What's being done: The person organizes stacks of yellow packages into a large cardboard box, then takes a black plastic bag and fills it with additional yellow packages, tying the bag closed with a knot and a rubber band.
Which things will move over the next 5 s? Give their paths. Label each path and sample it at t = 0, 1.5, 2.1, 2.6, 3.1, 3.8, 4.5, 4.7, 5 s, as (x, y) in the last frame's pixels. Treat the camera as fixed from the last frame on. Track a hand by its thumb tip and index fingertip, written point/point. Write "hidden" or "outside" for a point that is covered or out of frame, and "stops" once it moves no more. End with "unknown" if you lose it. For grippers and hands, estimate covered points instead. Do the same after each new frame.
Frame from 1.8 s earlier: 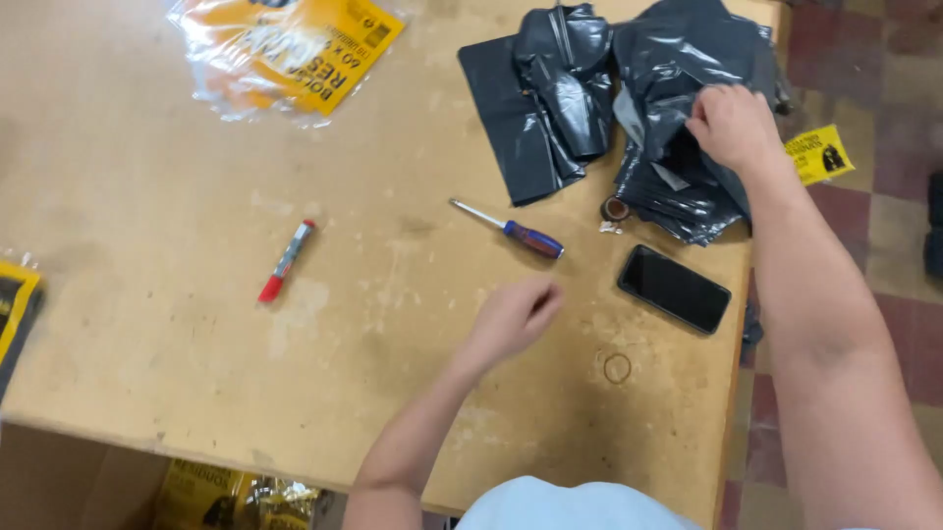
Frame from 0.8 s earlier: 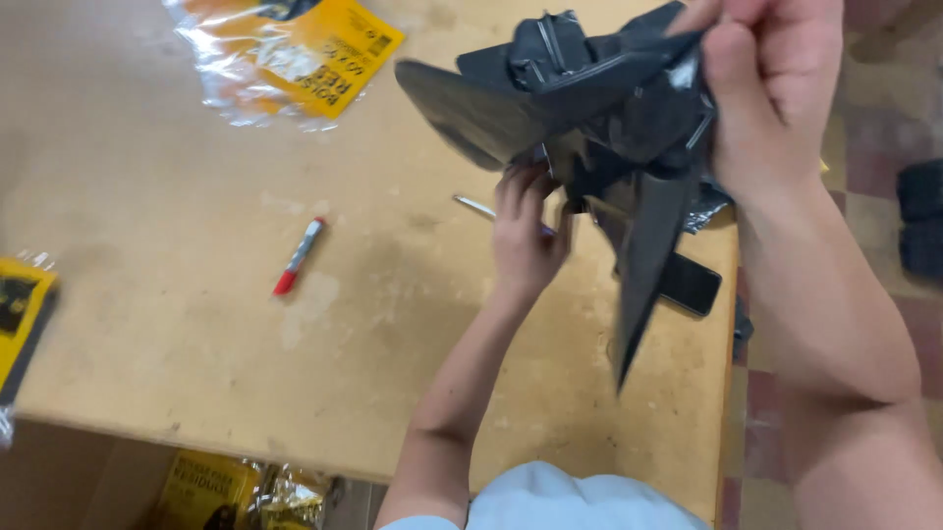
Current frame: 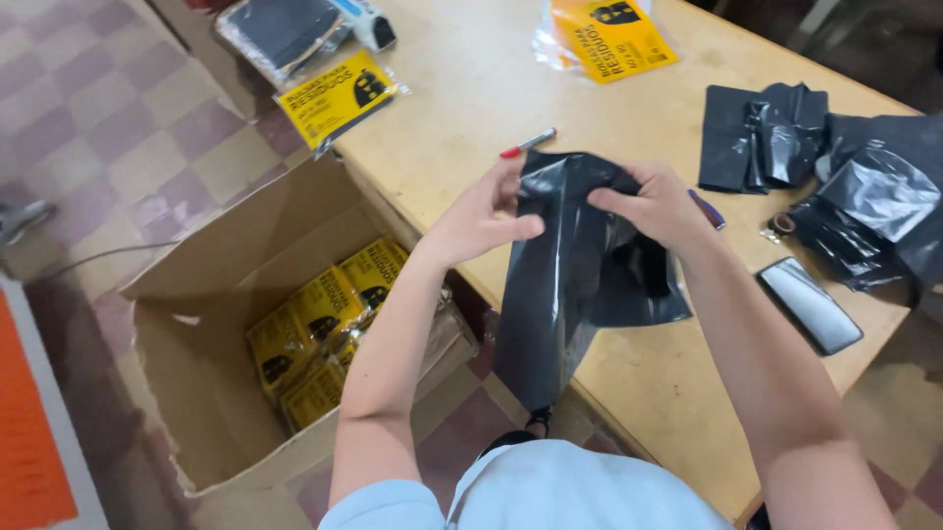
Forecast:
black plastic bag: (578, 265) (361, 237) (292, 194) (322, 199) (376, 190) (502, 246) (661, 228) (623, 250) (638, 260)
left hand: (546, 227)/(544, 162) (362, 184)/(354, 170) (304, 199)/(298, 194) (267, 232)/(272, 228) (357, 215)/(339, 145) (366, 142)/(384, 120) (494, 173)/(517, 156) (498, 139)/(529, 152) (552, 244)/(538, 238)
right hand: (588, 195)/(587, 184) (389, 177)/(419, 171) (468, 165)/(486, 164) (323, 196)/(330, 207) (391, 147)/(417, 161) unknown

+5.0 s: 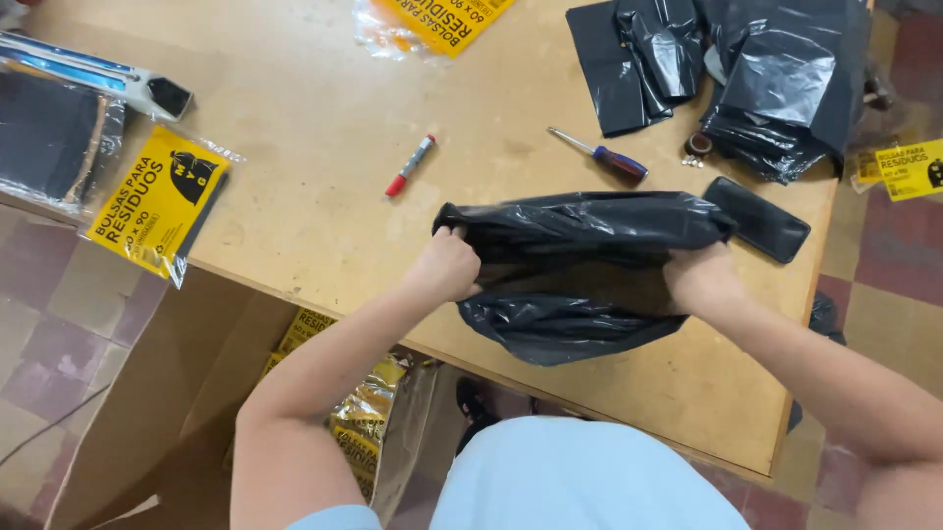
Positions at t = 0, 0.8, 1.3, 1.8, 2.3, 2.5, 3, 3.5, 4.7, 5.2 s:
black plastic bag: (578, 272) (551, 227) (548, 215) (566, 180) stops
stack of yellow packages: hidden (337, 471) (337, 471) (337, 471) (337, 471) (337, 471) (350, 469) (356, 453) (369, 411) (336, 443)
left hand: (480, 281)/(462, 277) (489, 209)/(488, 187) (527, 216)/(530, 192) (437, 444)/(435, 441) (320, 524)/(321, 528) (320, 522)/outside (340, 498)/(334, 521) (340, 475)/(339, 486) (322, 414)/(344, 422) (294, 439)/(313, 443)
right hand: (650, 268)/(673, 279) (603, 273)/(609, 229) (590, 278)/(586, 220) (428, 381)/(409, 365) (328, 475)/(334, 438) (320, 481)/(334, 442) (350, 433)/(362, 400) (350, 429)/(369, 408) (383, 377)/(397, 375) (335, 432)/(358, 415)

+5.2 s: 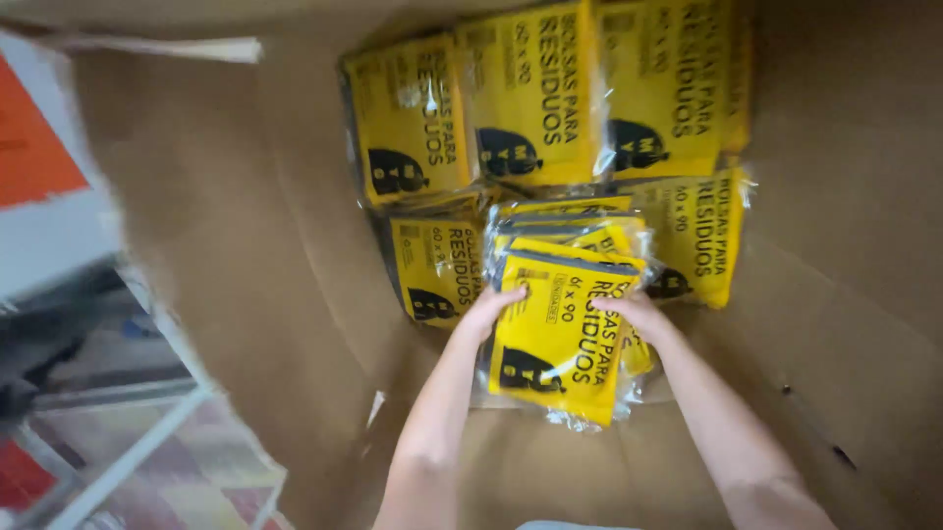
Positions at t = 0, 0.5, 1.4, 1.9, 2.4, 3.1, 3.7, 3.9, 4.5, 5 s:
stack of yellow packages: (567, 324) outside outside hidden hidden hidden hidden hidden hidden hidden
left hand: (553, 287)/(531, 273) outside unknown
right hand: (576, 304)/(599, 291) outside unknown

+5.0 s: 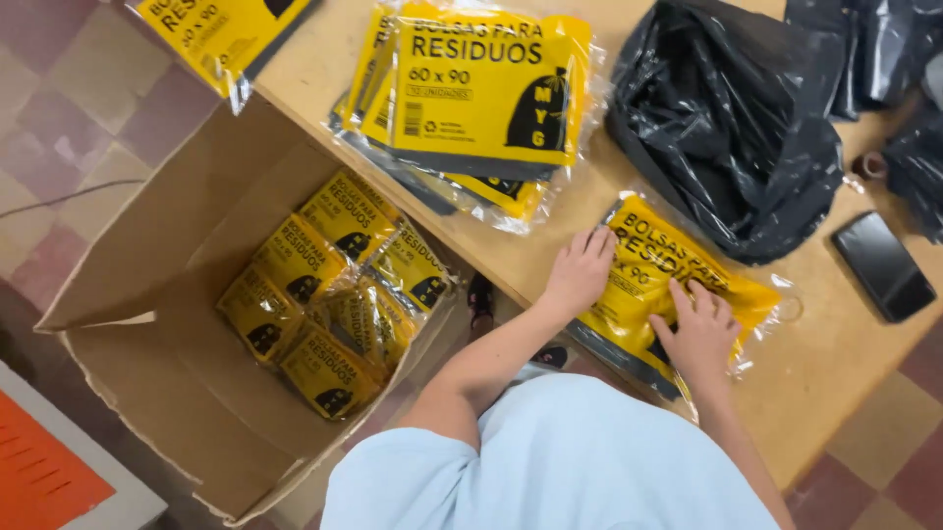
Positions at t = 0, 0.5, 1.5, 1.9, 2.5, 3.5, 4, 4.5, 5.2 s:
yellow trash bag package: (489, 88) (498, 97) (573, 149) (690, 298) (664, 291) (664, 291) hidden hidden hidden
yellow trash bag package: hidden hidden (472, 121) (472, 121) (484, 118) (565, 145) (685, 294) (652, 286) (652, 286)
left hand: (609, 261)/(611, 235) (433, 97)/(406, 90) (511, 165)/(499, 151) (598, 248)/(594, 242) (438, 101)/(408, 81) (502, 139)/(505, 137) (618, 233)/(609, 222) (443, 88)/(412, 69) (427, 65)/(405, 57)
right hand: (654, 317)/(673, 283) (568, 128)/(595, 118) (611, 204)/(631, 191) (753, 329)/(754, 326) (620, 233)/(644, 212) (587, 197)/(618, 172) (742, 311)/(740, 325) (612, 234)/(632, 213) (482, 164)/(491, 116)

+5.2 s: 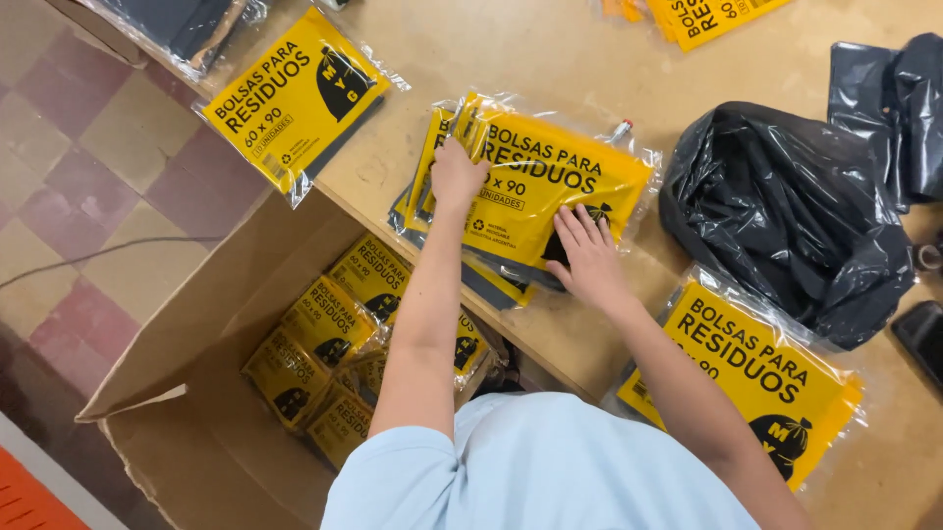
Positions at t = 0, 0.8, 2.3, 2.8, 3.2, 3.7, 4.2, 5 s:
yellow trash bag package: (553, 194) (752, 281) (753, 395) (753, 395) (753, 395) (753, 395) hidden hidden
yellow trash bag package: hidden (540, 218) (525, 190) (525, 192) (550, 199) (834, 387) (790, 436) (749, 406)
left hand: (487, 168)/(465, 160) (622, 266)/(612, 244) (457, 161)/(441, 155) (459, 152)/(460, 157) (499, 183)/(494, 170) (664, 312)/(657, 299) (684, 356)/(679, 336) (683, 353)/(650, 325)
right hand: (546, 263)/(554, 217) (912, 325)/(900, 351) (577, 254)/(598, 225) (554, 259)/(576, 219) (572, 256)/(590, 222) (889, 396)/(871, 376) (879, 486)/(859, 471) (822, 443)/(794, 425)

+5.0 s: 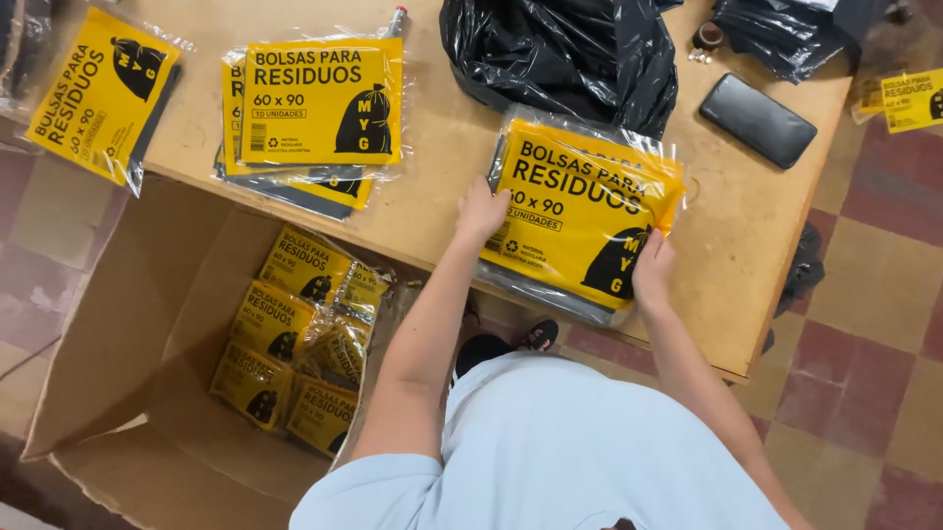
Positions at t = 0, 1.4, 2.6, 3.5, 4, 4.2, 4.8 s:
black plastic bag: (560, 62) (560, 62) (560, 62) (560, 62) (459, 81) (456, 142) (458, 169)
yellow trash bag package: (578, 218) (566, 239) (582, 267) (572, 26) (576, 72) (568, 127) (561, 162)
left hand: (514, 194)/(490, 186) (464, 284)/(445, 312) (541, 243)/(505, 234) outside (462, 146)/(463, 145) (481, 201)/(480, 200) (469, 85)/(463, 84)
right hand: (656, 230)/(644, 231) (611, 207)/(643, 171) (602, 277)/(629, 278) (591, 53)/(604, 61) (606, 80)/(624, 78) (599, 134)/(619, 127) (585, 183)/(605, 164)

